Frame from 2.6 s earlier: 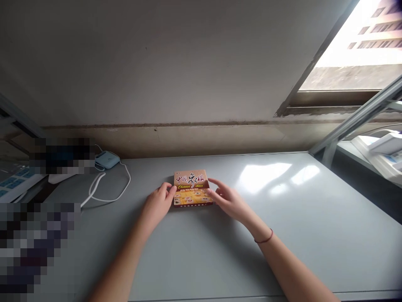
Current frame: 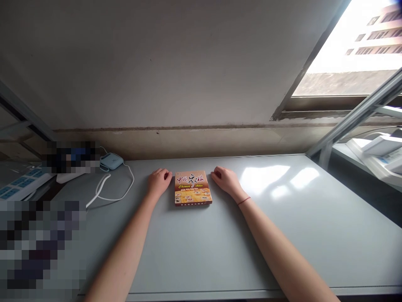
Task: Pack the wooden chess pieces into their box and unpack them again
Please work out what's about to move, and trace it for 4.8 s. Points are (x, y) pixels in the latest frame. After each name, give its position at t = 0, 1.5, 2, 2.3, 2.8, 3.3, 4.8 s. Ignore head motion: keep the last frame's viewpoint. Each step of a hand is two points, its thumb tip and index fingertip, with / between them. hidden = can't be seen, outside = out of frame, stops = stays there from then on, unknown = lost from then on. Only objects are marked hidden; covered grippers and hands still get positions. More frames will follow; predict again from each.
left hand: (169, 173)/(169, 178) (189, 182)/(187, 179) (187, 180)/(178, 159) (149, 173)/(151, 166) (167, 180)/(167, 182) (171, 176)/(172, 180) (176, 178)/(175, 180)
right hand: (214, 173)/(217, 178) (205, 171)/(211, 186) (200, 174)/(196, 166) (210, 180)/(209, 178) (206, 184)/(202, 183) (201, 186)/(197, 186) (201, 185)/(197, 186)

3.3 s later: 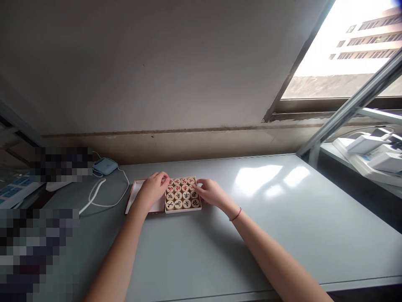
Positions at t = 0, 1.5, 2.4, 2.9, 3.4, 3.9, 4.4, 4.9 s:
round wooden chess piece: hidden hidden (205, 173) (206, 175) (206, 175) (203, 177) (201, 166) (202, 168)
round wooden chess piece: hidden hidden (180, 174) (187, 178) (206, 174) (205, 175) (202, 163) (202, 165)
left hand: (167, 180)/(168, 184) (173, 182)/(171, 184) (184, 175)/(180, 173) (190, 178)/(187, 177) (171, 179)/(172, 172) (170, 179)/(173, 182) (169, 179)/(172, 182) (171, 178)/(172, 179)
right hand: (198, 189)/(194, 190) (198, 188)/(193, 189) (202, 176)/(201, 172) (190, 184)/(186, 179) (208, 176)/(206, 175) (207, 177)/(205, 175) (203, 167)/(202, 165) (204, 168)/(203, 164)

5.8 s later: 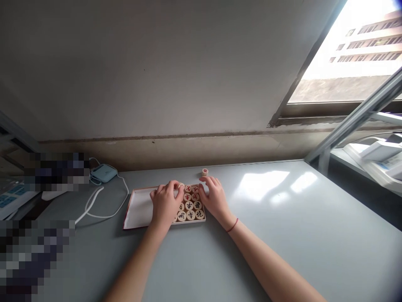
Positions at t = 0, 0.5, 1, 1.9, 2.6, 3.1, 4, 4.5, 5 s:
round wooden chess piece: (182, 187) (201, 180) hidden hidden (212, 175) stops
round wooden chess piece: hidden (189, 184) (189, 188) (216, 178) (212, 171) stops
round wooden chess piece: hidden hidden hidden hidden hidden hidden (182, 180) (183, 183) (211, 174)
left hand: (182, 188)/(181, 188) (189, 188)/(188, 184) (188, 191)/(189, 183) (186, 191)/(190, 187) (182, 190)/(187, 188) (184, 187)/(184, 195) (183, 185)/(182, 180) (187, 187)/(184, 179) (192, 193)/(194, 181)
right hand: (200, 186)/(197, 182) (203, 185)/(200, 177) (200, 185)/(199, 180) (216, 181)/(213, 179) (213, 175)/(212, 173) (203, 182)/(200, 181) (216, 177)/(214, 176) (219, 178)/(216, 174) (210, 177)/(208, 172)

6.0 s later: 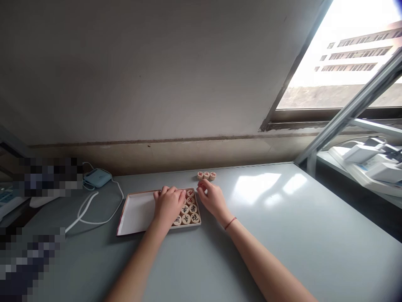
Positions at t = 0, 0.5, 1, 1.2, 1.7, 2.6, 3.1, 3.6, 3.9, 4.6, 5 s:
round wooden chess piece: hidden (191, 190) (200, 178) (223, 176) (218, 178) hidden hidden hidden hidden (218, 178) (218, 178)
round wooden chess piece: hidden hidden (183, 185) (178, 184) (180, 187) (203, 178) (218, 174) stops
left hand: (183, 192)/(183, 197) (188, 192)/(188, 193) (183, 188)/(183, 186) (177, 186)/(177, 183) (180, 189)/(180, 187) (186, 193)/(187, 183) (183, 192)/(186, 188) (179, 189)/(182, 188) (168, 194)/(170, 202) (168, 200)/(170, 204) (168, 206)/(171, 204)
right hand: (202, 187)/(199, 189) (198, 190)/(194, 189) (204, 183)/(201, 174) (221, 176)/(220, 174) (216, 179)/(218, 179) (206, 182)/(203, 178) (219, 179)/(217, 176) (219, 179)/(218, 176) (213, 180)/(211, 175) (191, 193)/(188, 191) (186, 199)/(178, 194)

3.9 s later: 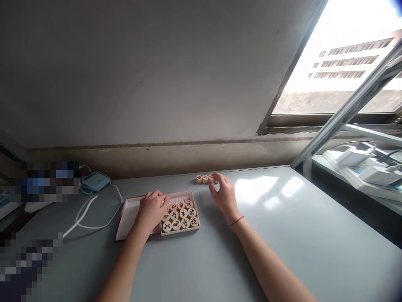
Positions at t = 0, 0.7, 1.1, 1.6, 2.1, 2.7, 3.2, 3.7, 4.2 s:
round wooden chess piece: hidden hidden (167, 206) (181, 202) (201, 188) (201, 189) (201, 189) (200, 186) hidden
round wooden chess piece: hidden hidden hidden (173, 196) (172, 191) (194, 190) (201, 186) stops
left hand: (167, 197)/(169, 205) (167, 203)/(169, 207) (167, 209)/(170, 207) (177, 198)/(176, 195) (178, 192)/(173, 187) (183, 199)/(186, 190) (180, 198)/(184, 192) (175, 196)/(179, 191) (173, 202)/(175, 207)
right hand: (212, 183)/(210, 177) (190, 196)/(188, 194) (185, 202)/(177, 197) (179, 207)/(175, 196) (201, 188)/(201, 190) (195, 192)/(191, 187) (203, 191)/(201, 187) (203, 188)/(201, 185) (186, 197)/(180, 198)

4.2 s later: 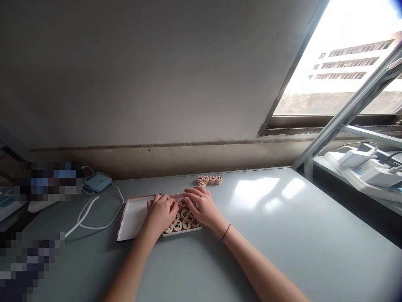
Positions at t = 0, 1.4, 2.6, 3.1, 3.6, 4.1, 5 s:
round wooden chess piece: hidden (186, 197) (208, 184) stops
round wooden chess piece: hidden hidden hidden (186, 198) (213, 186) (215, 188) (216, 188)
round wooden chess piece: hidden hidden hidden hidden (181, 192) (189, 196) (216, 184)
left hand: (175, 203)/(176, 208) (184, 201)/(188, 193) (178, 202)/(181, 206) (182, 198)/(182, 198) (181, 195)/(182, 190) (187, 201)/(189, 193) (184, 201)/(188, 197)
right hand: (187, 198)/(182, 199) (188, 198)/(189, 195) (204, 187)/(202, 187) (193, 200)/(189, 195) (212, 186)/(212, 185) (191, 197)/(192, 195) (217, 188)/(214, 184)

